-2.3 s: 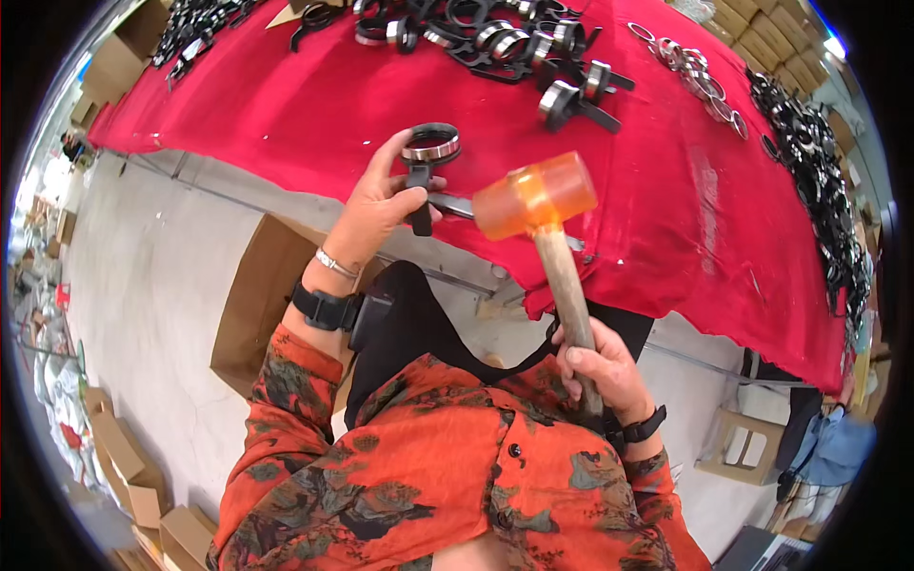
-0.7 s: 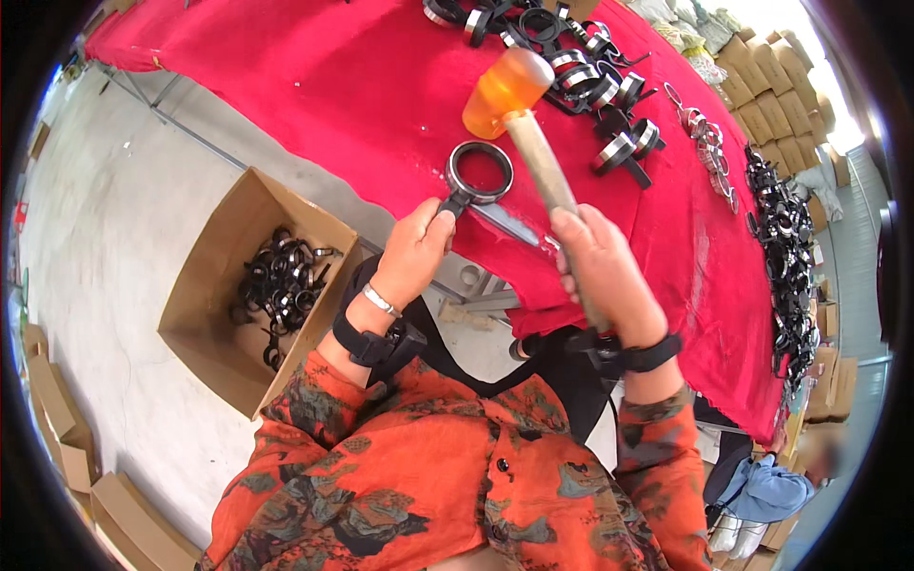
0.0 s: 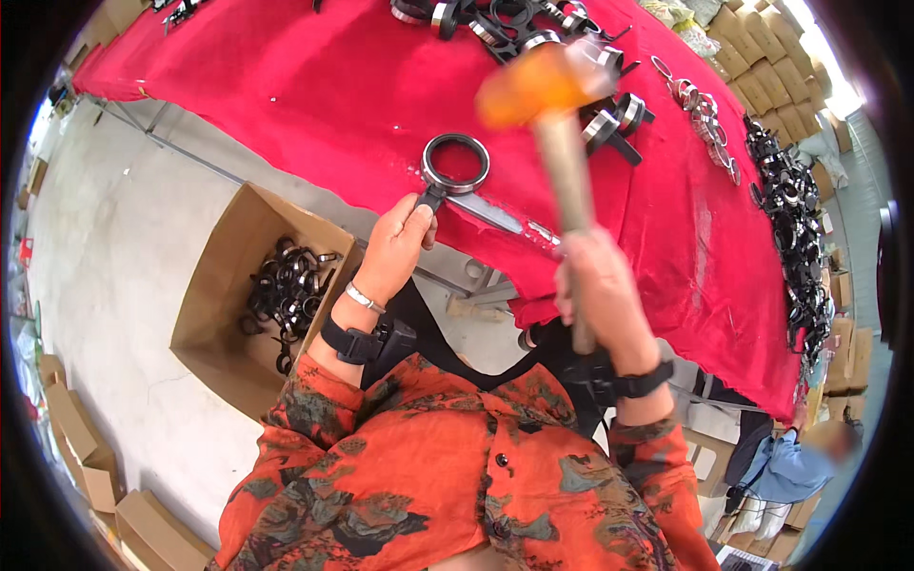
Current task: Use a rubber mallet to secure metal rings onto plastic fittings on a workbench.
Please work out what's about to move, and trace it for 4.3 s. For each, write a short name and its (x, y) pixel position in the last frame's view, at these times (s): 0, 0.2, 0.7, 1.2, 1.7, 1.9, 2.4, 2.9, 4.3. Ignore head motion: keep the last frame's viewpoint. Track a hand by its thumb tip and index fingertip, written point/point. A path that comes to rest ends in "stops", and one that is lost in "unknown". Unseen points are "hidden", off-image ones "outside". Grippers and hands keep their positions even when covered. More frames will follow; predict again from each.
orange rubber mallet with wooden handle: (557, 128) (566, 137) (602, 186) (426, 190) (475, 107) (537, 64) (476, 116) (525, 130) (463, 196)
right hand: (583, 226)/(568, 250) (597, 243)/(581, 267) (563, 310)/(574, 308) (502, 286)/(529, 274) (518, 195)/(541, 217) (531, 202)/(548, 220) (521, 210)/(547, 223) (560, 222)/(560, 250) (521, 286)/(550, 276)

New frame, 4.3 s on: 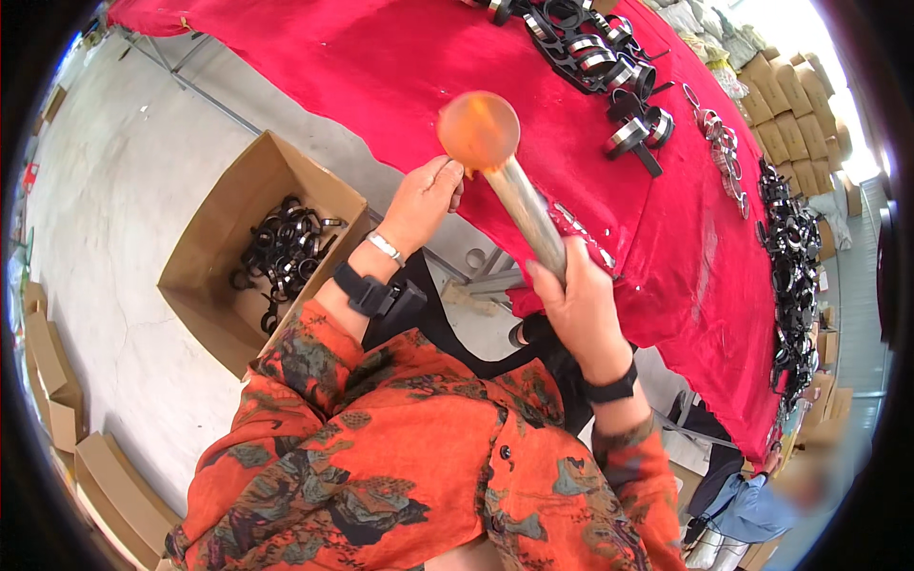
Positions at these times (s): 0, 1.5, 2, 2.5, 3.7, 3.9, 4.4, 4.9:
orange rubber mallet with wooden handle: (497, 166) (609, 225) (569, 248) (593, 253) (618, 185) (644, 177) (514, 177) (498, 155)
black plastic fitting with metal ring: (628, 138) (628, 138) (649, 122) (562, 114) (490, 156) (491, 152) (524, 156) (519, 152)
left hand: (457, 162)/(459, 187) (376, 212)/(376, 183) (658, 163)/(660, 152) (620, 195)/(627, 165) (465, 184)/(460, 201) (465, 181)/(463, 202) (473, 186)/(473, 198) (473, 179)/(469, 197)
right hand: (540, 262)/(568, 257) (602, 305)/(579, 314) (573, 337)/(549, 339) (576, 348)/(555, 341) (596, 308)/(592, 291) (594, 309)/(606, 290) (538, 290)/(565, 278) (543, 263)/(570, 256)

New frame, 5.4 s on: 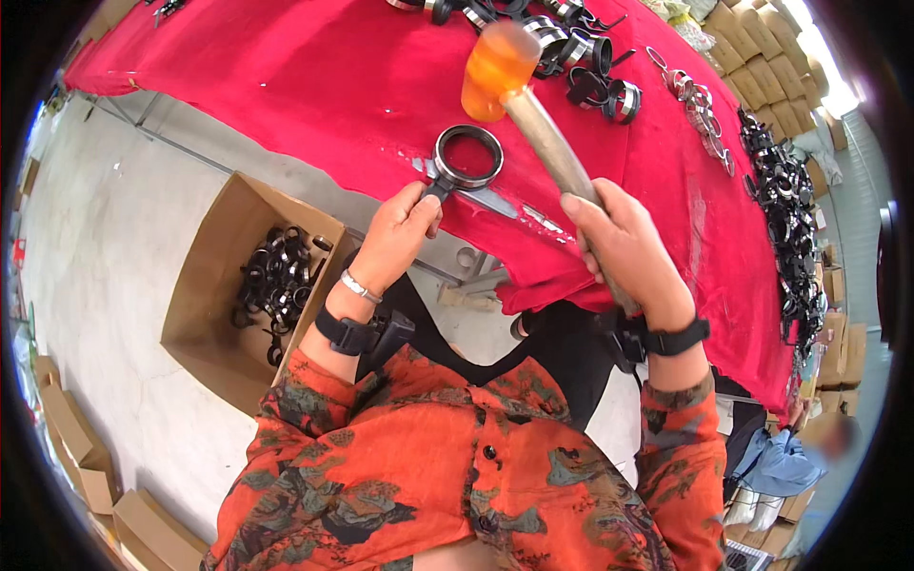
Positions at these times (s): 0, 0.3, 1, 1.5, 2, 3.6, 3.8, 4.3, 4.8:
orange rubber mallet with wooden handle: (523, 108) (543, 126) (609, 139) (551, 195) (497, 136) (544, 93) (551, 140) (547, 133) (574, 181)
black plastic fitting with metal ring: (466, 160) (467, 159) (460, 154) (460, 152) (458, 153) (456, 157) (453, 157) (444, 149) (450, 147)
right hand: (565, 204)/(579, 225) (569, 208)/(577, 228) (582, 254)/(572, 268) (547, 293)/(555, 299) (539, 263)/(566, 259) (582, 180)/(576, 213) (568, 219)/(564, 244) (577, 246)/(565, 264) (550, 296)/(564, 295)

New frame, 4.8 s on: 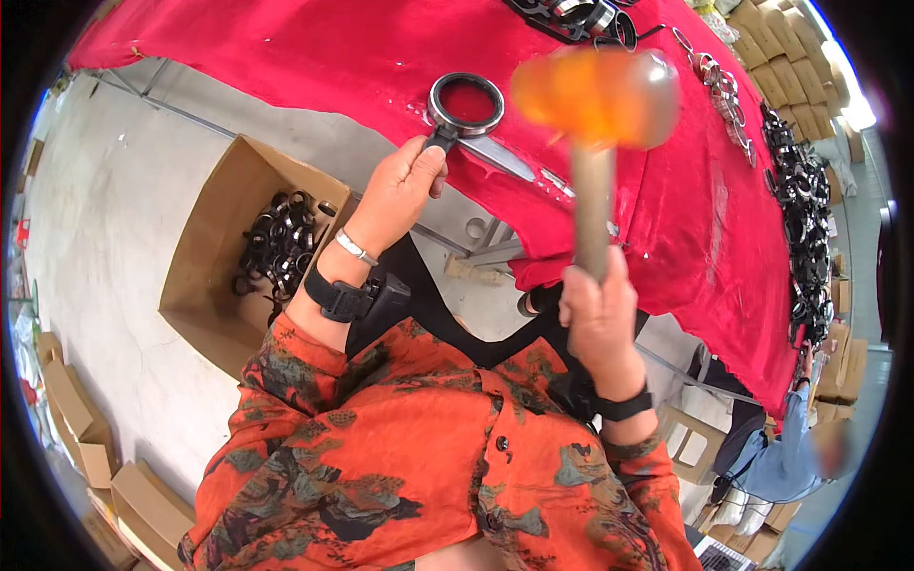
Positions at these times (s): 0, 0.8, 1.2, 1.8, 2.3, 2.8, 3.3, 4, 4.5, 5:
orange rubber mallet with wooden handle: (594, 148) (461, 79) (547, 38) (531, 58) (600, 96) (580, 191) (564, 196) (551, 212) (587, 184) (583, 181)
black plastic fitting with metal ring: (463, 108) (459, 115) (472, 113) (467, 115) (464, 111) (471, 143) (299, 157) hidden hidden hidden
black plastic fitting with metal ring: (564, 2) (564, 2) (564, 2) (564, 2) (564, 2) (564, 2) (564, 2) (576, 4) (496, 122) (495, 130)
left hand: (438, 151)/(438, 174) (447, 157)/(431, 175) (443, 155)/(434, 179) (440, 152)/(432, 175) (434, 150)/(436, 171) (437, 188)/(429, 179) (299, 206)/(286, 188) (555, 40)/(554, 34) (440, 135)/(429, 167) (459, 173)/(455, 190)
right hand: (564, 269)/(578, 270) (519, 180)/(555, 180) (556, 152)/(574, 175) (575, 149)/(597, 167) (596, 212)/(590, 227) (570, 283)/(560, 287) (558, 283)/(544, 286) (561, 297)/(546, 297) (581, 293)/(567, 283) (588, 307)/(594, 281)

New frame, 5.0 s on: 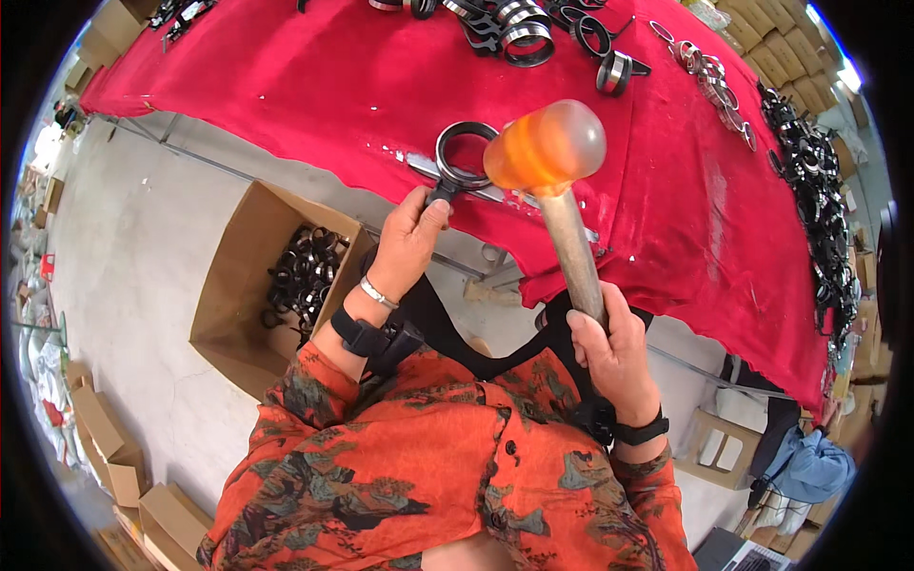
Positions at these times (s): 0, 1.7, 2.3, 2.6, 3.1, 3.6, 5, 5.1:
orange rubber mallet with wooden handle: (556, 194) (537, 88) (599, 74) (592, 104) (617, 139) (494, 179) (521, 27) (529, 19)
black plastic fitting with metal ring: (466, 157) (462, 158) (460, 154) (453, 155) (455, 152) (445, 169) (451, 154) (448, 153)
left hand: (441, 202)/(441, 218) (445, 193)/(439, 214) (442, 190)/(439, 213) (438, 190)/(435, 212) (436, 185)/(438, 209) (446, 183)/(443, 204) (446, 192)/(432, 208) (445, 193)/(430, 208)
right hand: (572, 318)/(579, 291) (583, 185)/(585, 203) (585, 220)/(599, 227) (591, 248)/(610, 243) (563, 286)/(596, 278) (535, 272)/(568, 261) (562, 175)/(593, 161) (552, 182)/(584, 162)

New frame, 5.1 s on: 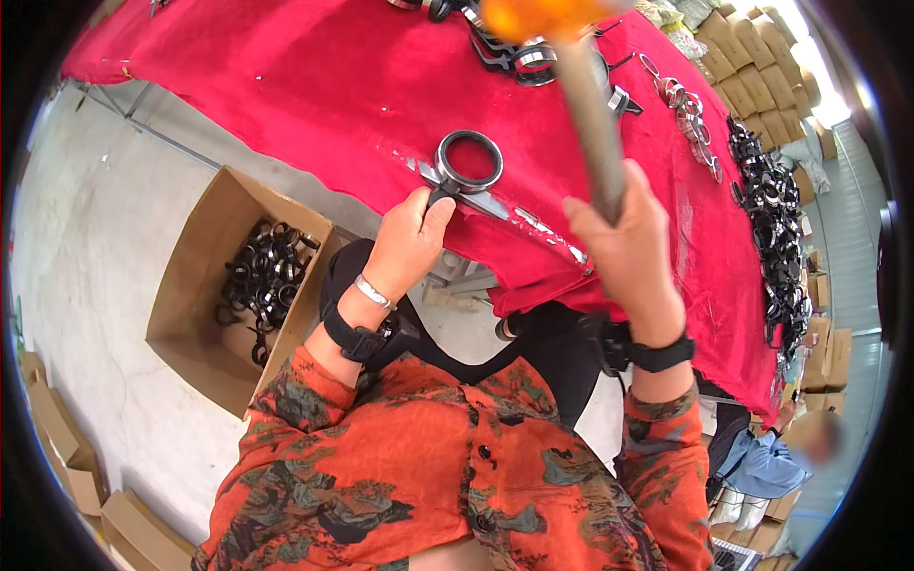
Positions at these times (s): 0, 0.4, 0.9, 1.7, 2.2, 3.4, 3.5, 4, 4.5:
orange rubber mallet with wooden handle: (576, 54) (558, 84) (548, 134) (554, 186) (528, 171) (571, 100) (539, 142) (548, 219) (539, 228)
black plastic fitting with metal ring: (467, 164) (467, 162) (468, 161) (460, 158) (456, 159) (459, 160) (466, 159) (486, 186) (452, 203)
left hand: (452, 201)/(432, 215) (449, 200)/(433, 215) (447, 192)/(437, 216) (440, 191)/(433, 216) (444, 195)/(432, 215) (441, 195)/(430, 218) (444, 197)/(434, 220) (453, 223)/(441, 211) (426, 245)/(430, 230)
right hand: (568, 207)/(597, 193) (572, 225)/(594, 209) (572, 246)/(591, 234) (544, 309)/(553, 293) (545, 297)/(570, 281) (577, 242)/(596, 226) (567, 252)/(586, 238) (524, 321)/(535, 308) (513, 321)/(517, 300)

